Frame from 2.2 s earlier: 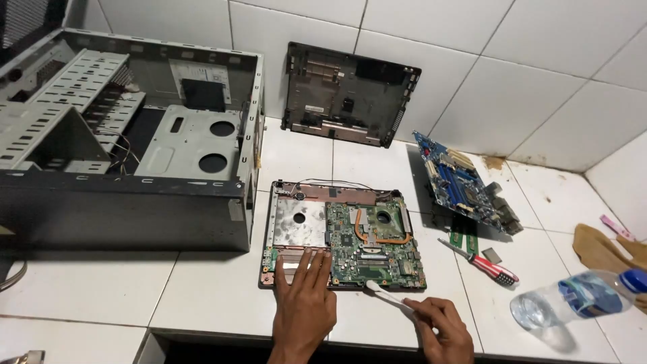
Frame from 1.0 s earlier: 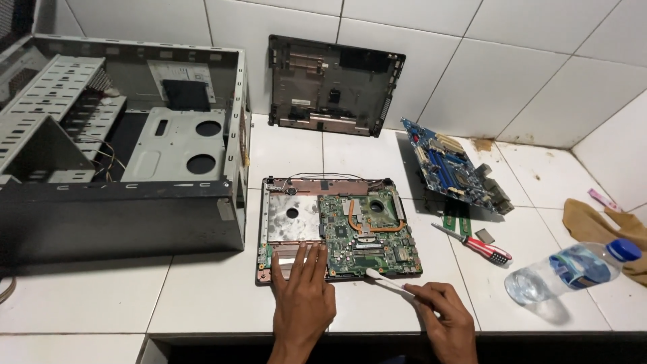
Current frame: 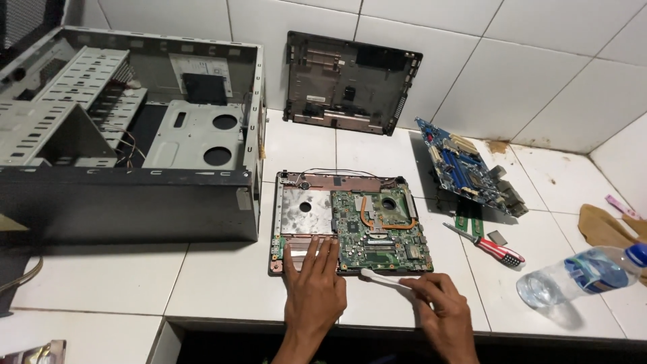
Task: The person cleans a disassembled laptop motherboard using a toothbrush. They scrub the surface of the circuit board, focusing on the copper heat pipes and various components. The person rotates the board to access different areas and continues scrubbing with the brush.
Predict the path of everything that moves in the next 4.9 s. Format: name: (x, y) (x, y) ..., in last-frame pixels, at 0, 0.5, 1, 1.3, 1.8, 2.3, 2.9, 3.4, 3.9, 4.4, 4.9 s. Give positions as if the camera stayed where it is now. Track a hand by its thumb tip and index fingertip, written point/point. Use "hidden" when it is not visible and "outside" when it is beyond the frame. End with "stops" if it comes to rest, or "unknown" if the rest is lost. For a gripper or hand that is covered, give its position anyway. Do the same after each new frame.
white and purple toothbrush: (399, 286) (391, 287) (390, 282) (407, 283) (427, 286) (407, 271) (388, 268) (372, 275) (360, 264) (348, 244) (343, 219)
right hand: (409, 297)/(403, 281) (399, 296)/(395, 283) (396, 293)/(392, 279) (410, 295)/(409, 280) (439, 299)/(436, 283) (409, 290)/(409, 272) (396, 291)/(390, 270) (375, 306)/(372, 277) (359, 293)/(360, 266) (349, 268)/(347, 248) (343, 238)/(342, 221)

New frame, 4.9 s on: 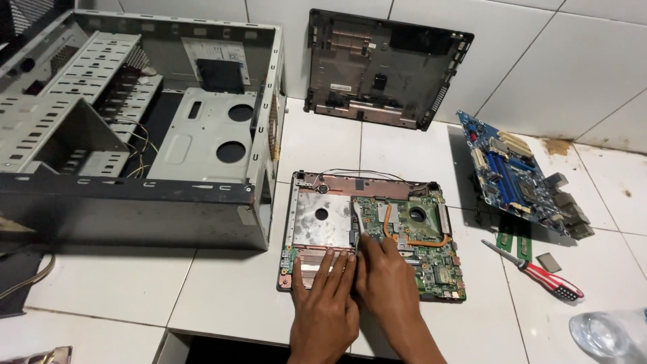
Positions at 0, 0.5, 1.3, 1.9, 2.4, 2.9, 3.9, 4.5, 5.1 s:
white and purple toothbrush: (363, 233) (384, 218) (390, 216) (436, 315) (402, 298) (392, 306) (369, 288) (403, 323) (447, 321)
right hand: (361, 255)/(362, 235) (384, 239)/(385, 226) (393, 234)/(389, 227) (453, 344)/(445, 313) (409, 326)/(404, 304) (399, 337)/(395, 310) (368, 319)/(371, 291) (431, 358)/(412, 320) (468, 347)/(456, 317)

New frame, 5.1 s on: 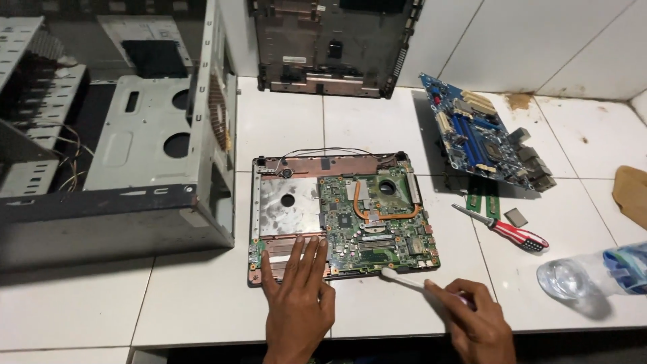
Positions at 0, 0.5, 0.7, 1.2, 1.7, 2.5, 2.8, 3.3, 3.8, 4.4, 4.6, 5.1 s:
white and purple toothbrush: (423, 289) (436, 277) (424, 277) (412, 278) (438, 251) (444, 232) (446, 209) (388, 184) (401, 242) (383, 289) (408, 283) (384, 277)
open laptop base with green motherboard: (342, 218) (342, 218) (342, 218) (342, 218) (342, 218) (342, 218) (342, 218) (342, 218) (346, 216) (347, 202) (349, 192) (349, 192)
left hand: (321, 283)/(324, 242) (319, 282)/(325, 242) (320, 282)/(324, 241) (318, 281)/(324, 240) (318, 281)/(325, 242) (320, 283)/(324, 242) (320, 281)/(323, 241) (338, 277)/(327, 242) (307, 221)/(295, 203) (326, 278)/(310, 235) (332, 274)/(315, 237) (317, 274)/(302, 237)
right hand: (444, 311)/(430, 285) (448, 307)/(439, 282) (438, 306)/(424, 283) (412, 319)/(415, 281) (464, 289)/(451, 254) (454, 233)/(453, 226) (466, 225)/(459, 208) (389, 189)/(394, 168) (411, 253)/(413, 238) (407, 304)/(397, 292) (427, 292)/(426, 278) (401, 287)/(393, 274)

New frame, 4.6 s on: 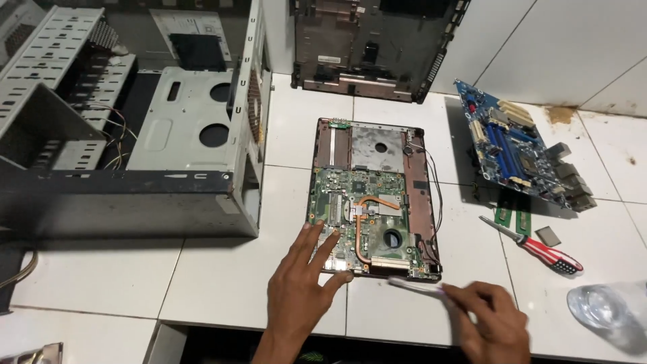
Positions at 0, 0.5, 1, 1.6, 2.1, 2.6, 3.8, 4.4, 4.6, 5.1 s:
white and purple toothbrush: (427, 289) (402, 281) (367, 280) (347, 270) (325, 263) (323, 275) (363, 250) (374, 244) (379, 262) (361, 260)
left hand: (351, 273)/(337, 235) (335, 271)/(324, 233) (324, 272)/(310, 236) (324, 268)/(310, 234) (315, 268)/(312, 236) (318, 269)/(311, 235) (323, 269)/(309, 238) stops
right hand: (446, 301)/(446, 286) (419, 293)/(412, 279) (379, 294)/(382, 276) (352, 315)/(339, 283) (324, 317)/(325, 262) (332, 312)/(325, 278) (417, 284)/(366, 248) (413, 278)/(385, 247) (419, 297)/(387, 265) (393, 284)/(373, 260)

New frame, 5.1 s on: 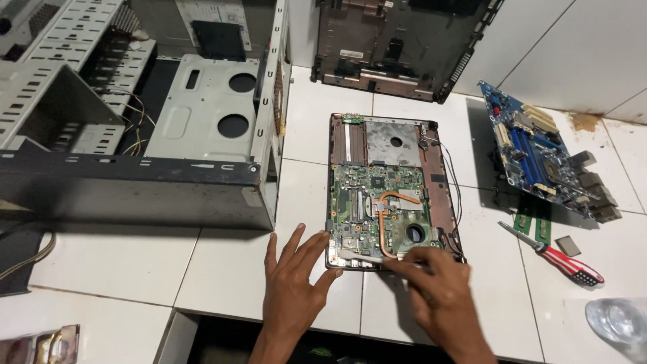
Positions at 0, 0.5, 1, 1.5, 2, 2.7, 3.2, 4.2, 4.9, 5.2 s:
white and purple toothbrush: (378, 261) (401, 237) (369, 234) (361, 213) (360, 219) (347, 198) (367, 192) (383, 251) (421, 266) (413, 271)
left hand: (342, 269)/(329, 235) (340, 268)/(328, 236) (341, 267)/(329, 236) (339, 265)/(329, 234) (339, 267)/(328, 236) (321, 272)/(327, 236) (341, 267)/(329, 237) stops
right hand: (410, 287)/(392, 261) (432, 273)/(412, 240) (370, 289)/(369, 245) (354, 248)/(359, 221) (356, 252)/(359, 227) (348, 236)/(347, 203) (369, 227)/(367, 202) (385, 287)/(382, 256) (461, 293)/(431, 266) (448, 303)/(429, 271)

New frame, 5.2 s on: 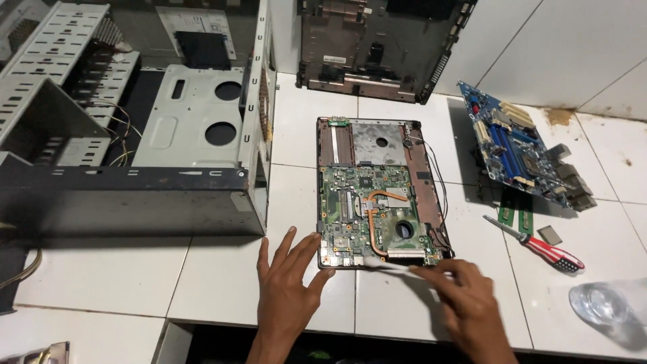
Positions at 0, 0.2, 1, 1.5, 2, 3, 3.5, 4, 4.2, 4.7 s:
white and purple toothbrush: (403, 268) (384, 273) (389, 276) (461, 278) (420, 273) (450, 275) (418, 266) (411, 230) (418, 220) (427, 219)
right hand: (438, 297)/(418, 266) (415, 297)/(394, 273) (418, 300)/(399, 277) (489, 297)/(474, 278) (446, 291)/(428, 276) (480, 308)/(462, 279) (446, 297)/(429, 270) (441, 245)/(420, 230) (452, 241)/(430, 220) (439, 246)/(434, 224)

